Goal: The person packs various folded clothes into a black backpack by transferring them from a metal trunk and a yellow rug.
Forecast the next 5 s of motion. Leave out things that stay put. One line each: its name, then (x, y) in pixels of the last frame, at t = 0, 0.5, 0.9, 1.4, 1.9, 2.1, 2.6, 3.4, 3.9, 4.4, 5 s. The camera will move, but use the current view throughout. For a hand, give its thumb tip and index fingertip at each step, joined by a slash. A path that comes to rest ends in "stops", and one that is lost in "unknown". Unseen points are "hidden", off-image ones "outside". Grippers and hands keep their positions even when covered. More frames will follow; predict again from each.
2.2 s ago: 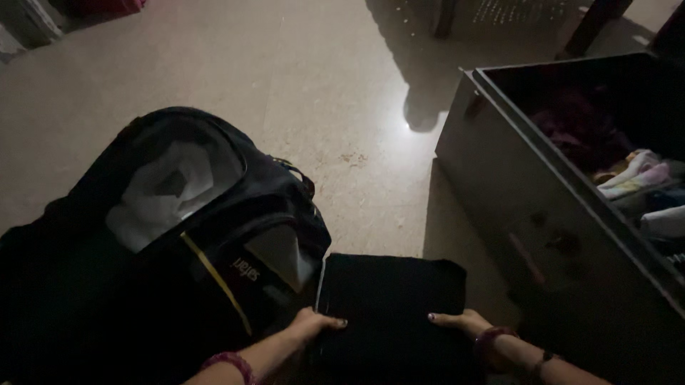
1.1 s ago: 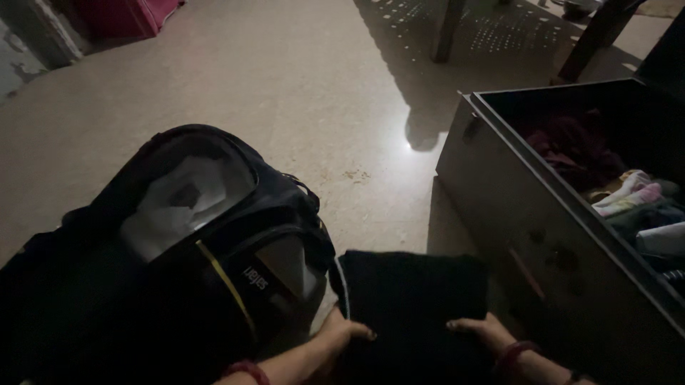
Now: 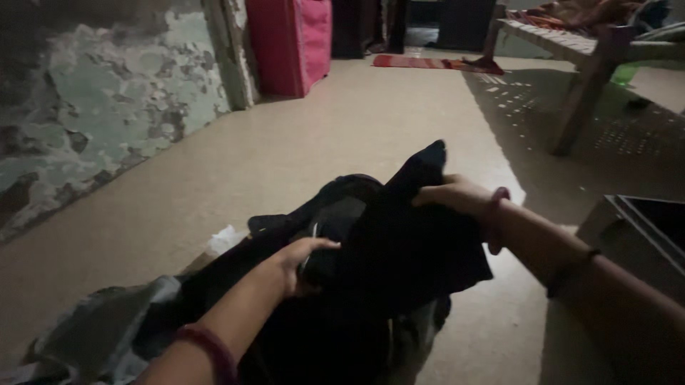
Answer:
folded black garment: (396, 244) (289, 276) (255, 285) (254, 292) (248, 300) (249, 299) (246, 298) (223, 281) hidden hidden hidden
left hand: (338, 245)/(340, 259) (241, 273)/(247, 282) (229, 318)/(219, 299) (219, 286)/(226, 287) (209, 298)/(208, 299) (213, 310)/(207, 310) (228, 319)/(224, 280) (309, 233)/(304, 234) (470, 212)/(476, 170) outside outside
right hand: (415, 198)/(418, 198) (333, 230)/(325, 232) (303, 261)/(303, 261) (298, 279)/(303, 270) (289, 289)/(297, 281) (287, 279)/(298, 269) (261, 298)/(264, 274) (305, 217)/(298, 208) (513, 149)/(511, 125) outside outside

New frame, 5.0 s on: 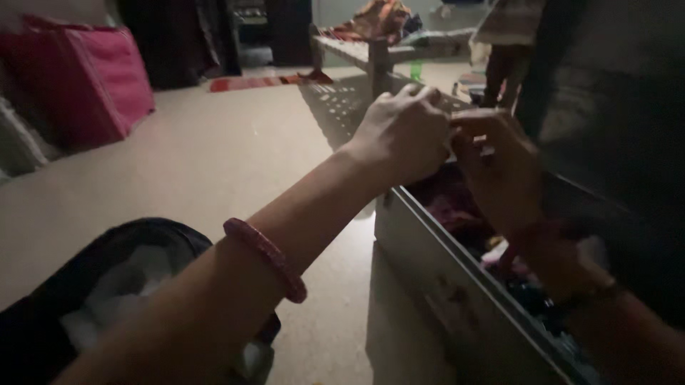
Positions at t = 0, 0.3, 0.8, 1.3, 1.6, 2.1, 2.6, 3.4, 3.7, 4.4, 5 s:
dark green striped shirt: (557, 321) (557, 321) (557, 321) (557, 321) (557, 321) (557, 321) (594, 263) (576, 250) (582, 259) (668, 263) (544, 274)
left hand: (443, 141)/(434, 125) (463, 173)/(455, 155) (488, 222)/(476, 214) (508, 224)/(508, 209) (530, 228)/(544, 206) (541, 238)/(559, 216) (523, 245)/(538, 224) (514, 232)/(523, 216) (518, 225)/(522, 211) (540, 228)/(557, 203) (520, 213)/(569, 126)
right hand: (456, 134)/(455, 121) (478, 167)/(472, 153) (488, 219)/(486, 204) (544, 233)/(542, 217) (613, 251)/(607, 237) (648, 311)/(657, 311) (573, 360)/(585, 350) (570, 353)/(564, 334) (593, 350)/(584, 340) (680, 286)/(666, 271) (541, 203)/(515, 183)

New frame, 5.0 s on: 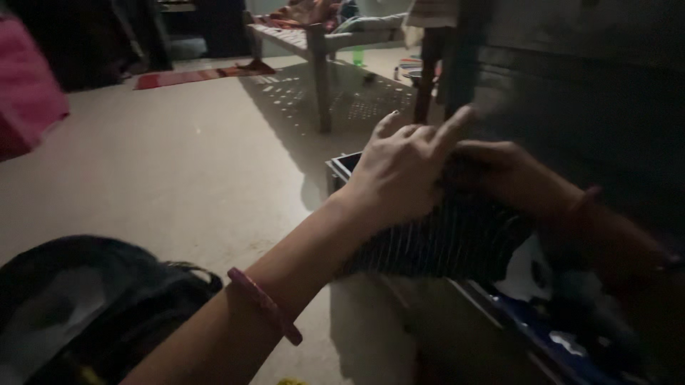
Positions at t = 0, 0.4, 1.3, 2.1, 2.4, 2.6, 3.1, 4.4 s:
dark green striped shirt: (449, 235) (316, 264) (275, 336) (295, 348) (297, 340) (296, 340) (295, 348) (287, 321)
left hand: (438, 185)/(467, 102) (317, 230)/(325, 186) (267, 323)/(276, 288) (271, 360)/(269, 346) (270, 362)/(270, 343) (270, 350)/(279, 334) (268, 344)/(262, 330) (265, 328)/(250, 305)
right hand: (456, 174)/(434, 158) (340, 215)/(322, 196) (311, 291)/(302, 292) (346, 329)/(344, 323) (325, 361)/(333, 325) (329, 357)/(328, 329) (344, 330)/(348, 323) (336, 289)/(336, 269)

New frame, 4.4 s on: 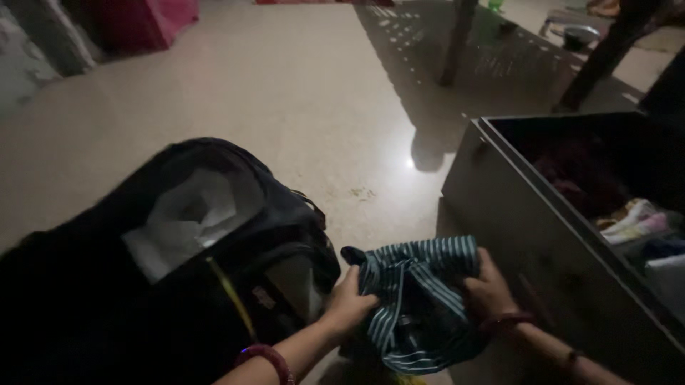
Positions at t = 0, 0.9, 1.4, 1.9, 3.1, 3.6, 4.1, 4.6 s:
dark green striped shirt: (415, 299) outside outside outside outside outside outside outside
left hand: (378, 293)/(363, 262) (120, 233)/(131, 219) (85, 297)/(101, 297) outside outside/(8, 292) outside (64, 247)/(70, 230) (266, 189)/(270, 164)
right hand: (463, 275)/(463, 251) (209, 175)/(199, 146) (155, 212)/(152, 193) (128, 243)/(130, 216) (127, 259)/(111, 247) (132, 275)/(137, 262) (121, 209)/(115, 195) (296, 164)/(289, 150)

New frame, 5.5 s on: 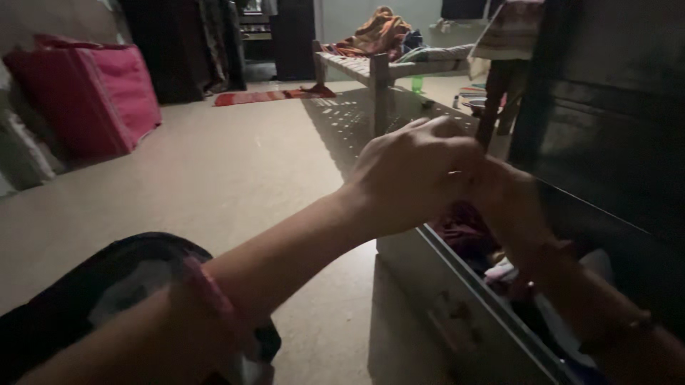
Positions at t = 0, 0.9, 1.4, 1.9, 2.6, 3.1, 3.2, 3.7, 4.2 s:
folded white collared shirt: (567, 310) (567, 310) (567, 310) (567, 310) (583, 307) (604, 310) (614, 305) (556, 222) (417, 274)
left hand: (470, 173)/(474, 165) (550, 197)/(560, 192) (522, 225)/(531, 216) (468, 248)/(476, 239) (431, 247)/(436, 233) (445, 235)/(451, 222) (443, 237)/(449, 222) (385, 245)/(390, 225) (361, 266)/(350, 200)
right hand: (459, 181)/(457, 170) (610, 222)/(591, 208) (611, 271)/(605, 265) (569, 283)/(571, 278) (561, 277)/(584, 286) (615, 302)/(623, 309) (630, 299)/(636, 302) (610, 215)/(601, 212) (450, 239)/(446, 241)

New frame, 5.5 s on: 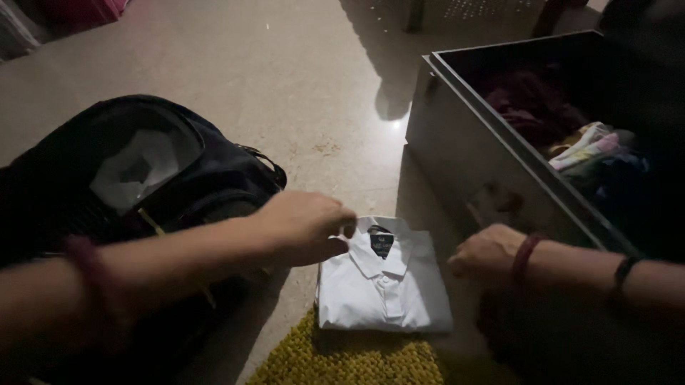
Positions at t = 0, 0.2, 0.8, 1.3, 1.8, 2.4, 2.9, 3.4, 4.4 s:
folded white collared shirt: (383, 280) (383, 280) (383, 280) (389, 265) (379, 273) (378, 259) (252, 188) (70, 233) (8, 270)
left hand: (344, 252)/(342, 237) (357, 244)/(356, 235) (342, 264)/(335, 245) (349, 271)/(345, 273) (349, 273)/(345, 273) (344, 267)/(344, 254) (262, 220)/(271, 189) (28, 239)/(73, 241) outside
right hand: (467, 272)/(465, 272) (457, 273)/(456, 273) (469, 258)/(466, 244) (436, 261)/(436, 274) (427, 269)/(435, 281) (443, 252)/(440, 258) (408, 139)/(401, 140) (136, 176)/(146, 170) (75, 235)/(74, 189)

